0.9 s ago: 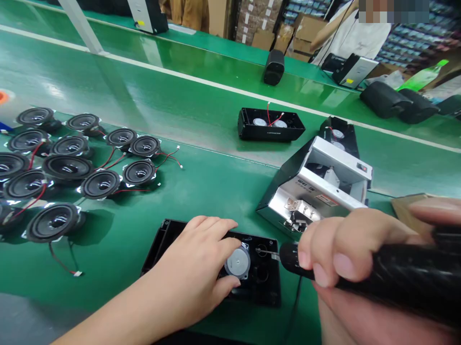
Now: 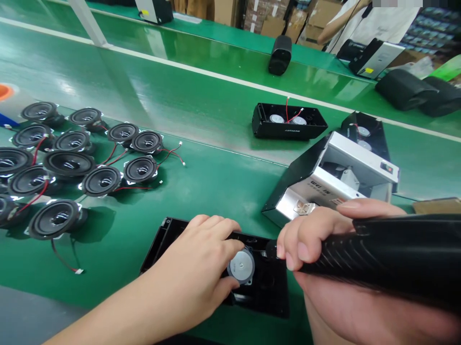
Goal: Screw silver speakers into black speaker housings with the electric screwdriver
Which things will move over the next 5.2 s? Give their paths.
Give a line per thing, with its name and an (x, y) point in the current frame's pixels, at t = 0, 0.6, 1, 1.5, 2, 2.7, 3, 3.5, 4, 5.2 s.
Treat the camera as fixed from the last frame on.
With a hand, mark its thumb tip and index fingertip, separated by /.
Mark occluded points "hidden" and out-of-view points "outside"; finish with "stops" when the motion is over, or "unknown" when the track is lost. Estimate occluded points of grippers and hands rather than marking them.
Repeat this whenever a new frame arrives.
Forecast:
black electric screwdriver: (375, 253) (410, 259) (415, 276) hidden hidden outside outside outside outside outside
left hand: (233, 276)/(245, 258) (231, 276)/(246, 260) (235, 280)/(247, 262) (231, 278)/(245, 264) (233, 278)/(244, 256) (231, 274)/(244, 254) (231, 274)/(244, 254) (233, 280)/(245, 257) (238, 280)/(244, 263) (238, 286)/(244, 268)

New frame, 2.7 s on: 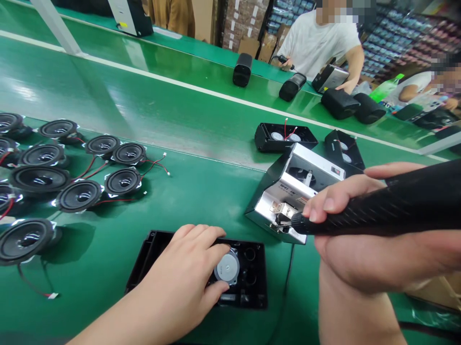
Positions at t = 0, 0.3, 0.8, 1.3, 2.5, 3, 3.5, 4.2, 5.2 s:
black electric screwdriver: (385, 208) (391, 216) (361, 272) (325, 335) outside outside (421, 221) (394, 218) (288, 246)
black housing with two silver speakers: (200, 270) (200, 270) (203, 271) (205, 271) (206, 276) (203, 272) (199, 272) (199, 270) (190, 285)
left hand: (219, 276)/(229, 256) (218, 276)/(229, 256) (221, 281)/(231, 258) (224, 280)/(230, 264) (225, 286)/(230, 268) (221, 283)/(230, 261) (217, 280)/(229, 259) (217, 277)/(231, 258) (127, 314)/(147, 230)

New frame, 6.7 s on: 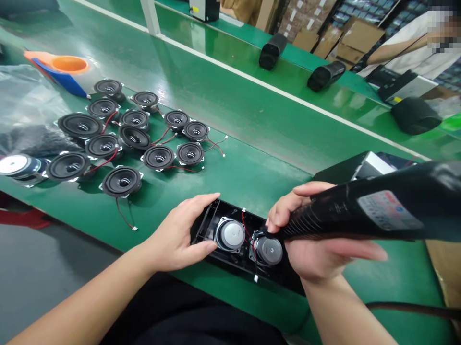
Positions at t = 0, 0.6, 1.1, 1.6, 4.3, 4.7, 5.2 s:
black electric screwdriver: (364, 209) (369, 220) outside outside (306, 343) (302, 338) (439, 289)
left hand: (217, 242)/(220, 197) (211, 238)/(216, 196) (210, 233)/(215, 194) (214, 233)/(214, 193) (218, 255)/(221, 200) (218, 253)/(220, 200) (210, 238)/(215, 194)
right hand: (382, 255)/(296, 191) (335, 271)/(302, 203) unknown

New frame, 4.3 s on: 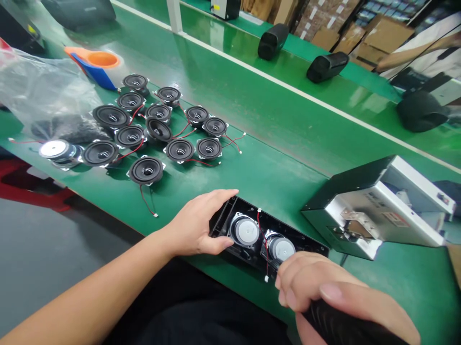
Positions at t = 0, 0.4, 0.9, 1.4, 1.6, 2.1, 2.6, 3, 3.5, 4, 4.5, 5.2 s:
black electric screwdriver: (339, 324) (333, 319) outside outside outside outside (460, 240) (406, 213) (395, 208) (386, 205) (381, 212) (405, 211)
left hand: (236, 245)/(240, 193) (235, 243)/(238, 192) (226, 228)/(234, 187) (230, 234)/(250, 217) (232, 233)/(250, 218) (236, 238)/(249, 222) (238, 243)/(252, 225) (241, 244)/(255, 225) (241, 245)/(252, 226) stops
right hand: (339, 314)/(334, 296) (350, 319)/(336, 297) unknown

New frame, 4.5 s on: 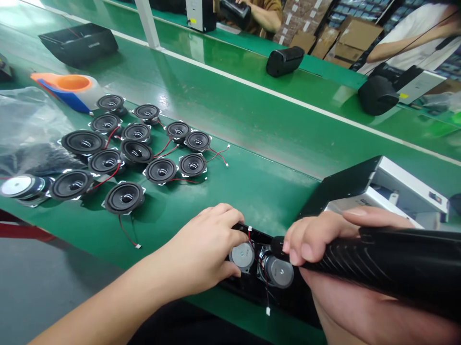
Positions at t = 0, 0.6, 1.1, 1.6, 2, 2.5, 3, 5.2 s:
black electric screwdriver: (375, 259) (403, 260) (416, 259) (441, 276) hidden (456, 292) (349, 255) hidden
left hand: (235, 274)/(244, 249) (234, 273)/(245, 251) (234, 272)/(246, 249) (235, 272)/(246, 249) (238, 277)/(252, 251) (238, 272)/(251, 253) (235, 263)/(248, 250) (234, 267)/(246, 249)

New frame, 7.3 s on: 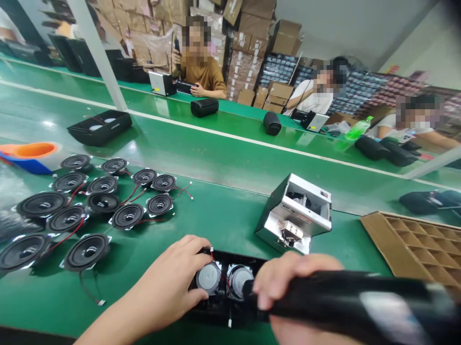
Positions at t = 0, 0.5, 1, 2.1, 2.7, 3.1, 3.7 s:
black electric screwdriver: (353, 302) (378, 204) hidden (250, 254) (246, 259) (243, 261) (253, 240)
black housing with two silver speakers: (223, 286) (256, 293) (252, 297) hidden (244, 301) stops
left hand: (197, 289)/(213, 269) (232, 302)/(229, 239) outside/(222, 245) unknown
right hand: (368, 326)/(304, 270) (402, 219)/(340, 195) unknown

